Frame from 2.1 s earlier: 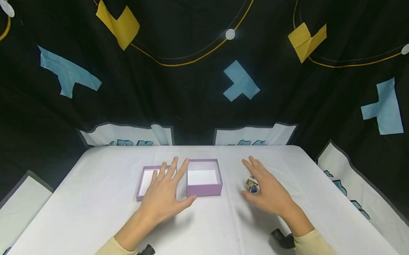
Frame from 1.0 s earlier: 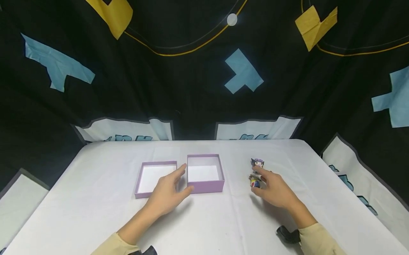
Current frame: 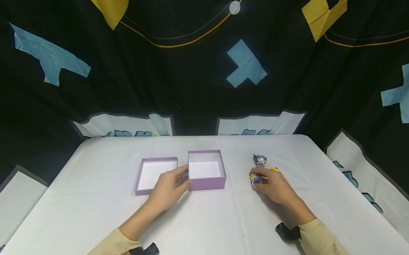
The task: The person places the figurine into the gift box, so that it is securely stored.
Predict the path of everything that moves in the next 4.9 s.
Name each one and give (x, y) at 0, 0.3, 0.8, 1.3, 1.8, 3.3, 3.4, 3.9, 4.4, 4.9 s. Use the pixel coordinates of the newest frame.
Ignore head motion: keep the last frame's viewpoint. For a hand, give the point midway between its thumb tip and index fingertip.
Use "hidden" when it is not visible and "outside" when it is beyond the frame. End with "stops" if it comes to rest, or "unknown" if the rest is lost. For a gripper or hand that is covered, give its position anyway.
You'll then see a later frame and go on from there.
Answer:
blue and yellow figurine: (256, 179) (255, 181) (248, 178) (235, 170) (221, 167) (195, 173) stops
right hand: (247, 177) (246, 180) (239, 178) (226, 171) (213, 168) (189, 175) (189, 176) (190, 175) (201, 169) (232, 172)

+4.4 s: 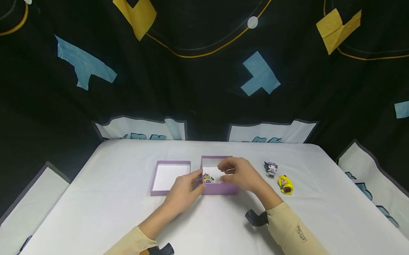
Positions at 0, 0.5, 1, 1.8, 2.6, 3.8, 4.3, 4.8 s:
yellow-haired doll figurine: (286, 185) (286, 185) (286, 185) (285, 183) (278, 185) (245, 173) (239, 169) (230, 170)
right hand: (215, 173) (245, 177) (274, 172) (276, 181) (268, 181) (239, 170) (232, 164) (224, 168)

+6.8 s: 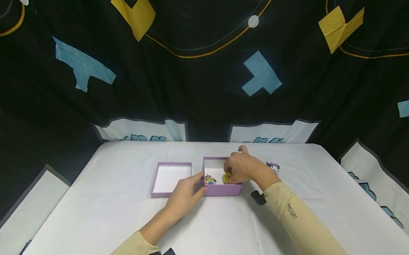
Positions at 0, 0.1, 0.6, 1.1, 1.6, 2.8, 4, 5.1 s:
black and purple Kuromi figurine: (274, 169) (274, 169) (274, 169) (274, 169) (274, 169) (267, 172) (243, 165) (222, 169)
right hand: (222, 179) (222, 178) (239, 163) (272, 160) (270, 166) (262, 171) (239, 165) (217, 168)

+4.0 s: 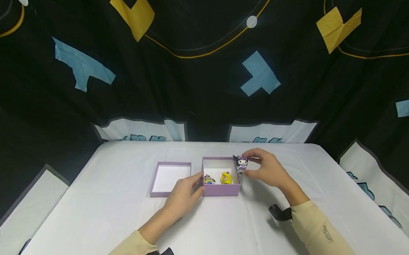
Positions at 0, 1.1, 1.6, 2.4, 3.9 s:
black and purple Kuromi figurine: (241, 164) (221, 169) (217, 171) (218, 173) (220, 175)
right hand: (238, 164) (216, 168) (212, 170) (210, 170) (181, 181)

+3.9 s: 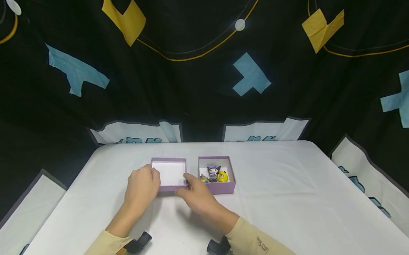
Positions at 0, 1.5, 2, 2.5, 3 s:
purple gift box lid: (169, 174) (217, 151) (220, 148) (218, 156) (217, 166)
left hand: (148, 174) (193, 152) (192, 145) (197, 155) (198, 172)
right hand: (177, 180) (230, 156) (234, 148) (233, 156) (228, 170)

